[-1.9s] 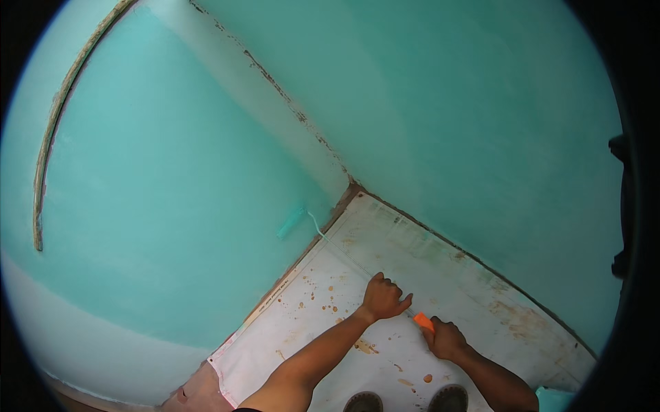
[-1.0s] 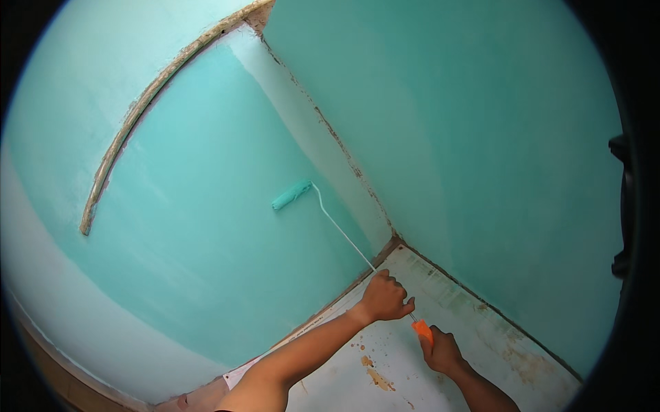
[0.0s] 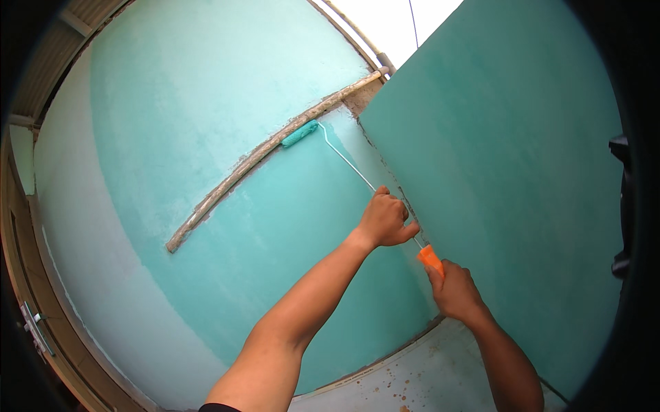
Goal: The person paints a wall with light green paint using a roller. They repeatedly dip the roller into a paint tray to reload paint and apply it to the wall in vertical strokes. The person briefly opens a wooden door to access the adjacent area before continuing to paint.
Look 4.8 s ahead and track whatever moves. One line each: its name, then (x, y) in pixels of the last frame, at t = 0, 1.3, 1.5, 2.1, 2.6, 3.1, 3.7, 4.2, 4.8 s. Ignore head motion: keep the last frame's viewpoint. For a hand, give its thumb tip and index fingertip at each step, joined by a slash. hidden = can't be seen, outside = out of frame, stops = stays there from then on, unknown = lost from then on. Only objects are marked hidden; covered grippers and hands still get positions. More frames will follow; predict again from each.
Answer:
long paint roller with orange handle: (361, 176) (450, 350) (450, 355) (413, 270) (389, 196) (382, 190) (421, 279) (450, 353) hidden
left hand: (409, 223)/(392, 227) (478, 384)/(467, 386) (478, 389)/(467, 391) (485, 373)/(465, 368) (454, 264)/(432, 259) (429, 237)/(415, 240) (464, 329)/(455, 330) (494, 410)/(481, 406) unknown
right hand: (427, 269)/(437, 278) outside outside (476, 401)/(483, 391) (455, 293)/(464, 290) (437, 269)/(449, 268) (465, 356)/(474, 351) outside unknown

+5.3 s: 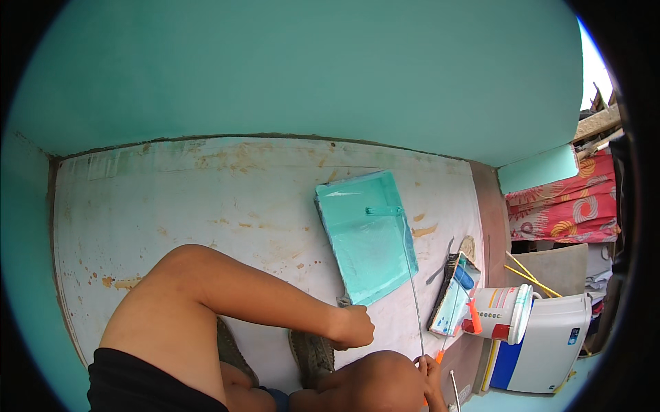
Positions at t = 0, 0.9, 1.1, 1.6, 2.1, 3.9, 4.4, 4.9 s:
long paint roller with orange handle: (411, 280) (393, 283) (395, 281) (398, 283) (401, 289) (399, 303) (396, 312) (390, 286)
left hand: (339, 339)/(344, 336) (235, 301)/(221, 291) (236, 295)/(223, 285) (238, 292)/(224, 282) (234, 296)/(221, 286) (237, 300)/(223, 290) (238, 305)/(222, 295) (246, 308)/(234, 301)
right hand: (422, 358)/(415, 369) (427, 340)/(427, 353) (427, 339)/(427, 351) (429, 342)/(428, 354) (434, 346)/(434, 359) (428, 358)/(432, 363) (424, 361)/(424, 372) (410, 348)/(411, 355)

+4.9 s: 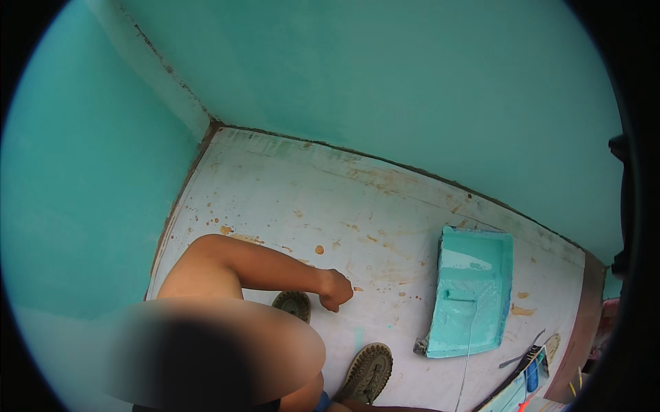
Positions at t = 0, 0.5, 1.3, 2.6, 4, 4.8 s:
long paint roller with orange handle: (467, 355) (465, 358) (462, 373) (217, 35) (142, 12) (151, 26)
left hand: (335, 309)/(328, 300) (335, 310)/(327, 295) (338, 304)/(329, 291) (389, 228)/(382, 238) (188, 290)/(180, 286) (197, 281)/(188, 274)
right hand: outside outside outside (285, 102)/(301, 142) (181, 41)/(191, 58) (192, 54)/(202, 68)

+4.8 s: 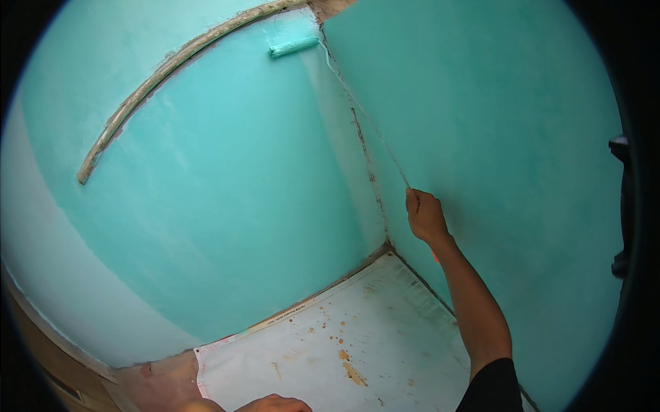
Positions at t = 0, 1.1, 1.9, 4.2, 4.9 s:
long paint roller with orange handle: (371, 124) (410, 267) (420, 292) (387, 140) (410, 265)
right hand: (408, 190)/(410, 209) (442, 305)/(444, 314) (445, 324)/(446, 333) (424, 205)/(426, 225) (442, 302)/(443, 309)

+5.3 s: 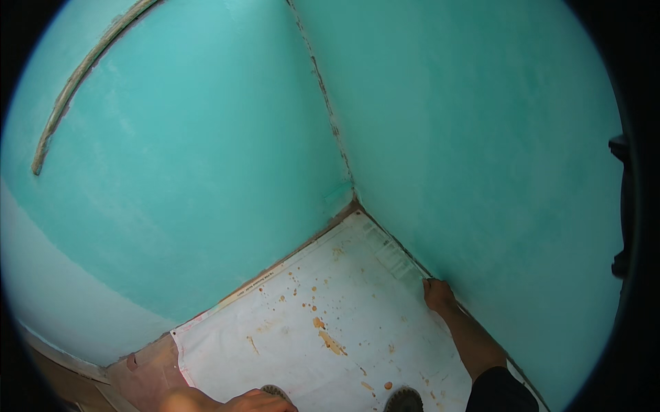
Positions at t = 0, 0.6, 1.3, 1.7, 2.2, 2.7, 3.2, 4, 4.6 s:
long paint roller with orange handle: (393, 245) (393, 254) (368, 167) (339, 79) (322, 33) (357, 161) (387, 247) (391, 259) (393, 242)
right hand: (425, 281)/(427, 289) (425, 286)/(427, 295) (403, 224)/(405, 237) (386, 152)/(390, 172) (370, 102)/(376, 127) (394, 226)/(395, 238) (415, 284)/(417, 293) (420, 294)/(421, 303) (425, 279)/(428, 289)

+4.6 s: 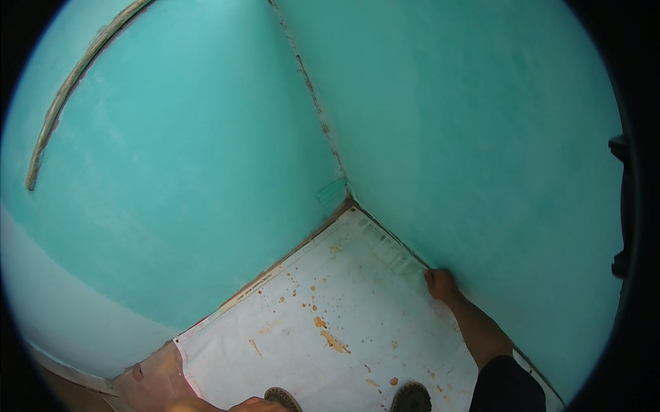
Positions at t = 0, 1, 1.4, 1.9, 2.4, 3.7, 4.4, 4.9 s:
long paint roller with orange handle: (390, 237) (393, 247) (382, 223) (382, 228) (377, 209) (370, 206) (317, 51) (325, 62)
right hand: (424, 272)/(429, 282) (424, 277)/(428, 286) (420, 265)/(424, 275) (419, 268)/(421, 278) (413, 255)/(417, 266) (410, 249)/(414, 259) (357, 115)/(363, 142) (365, 129)/(371, 154)

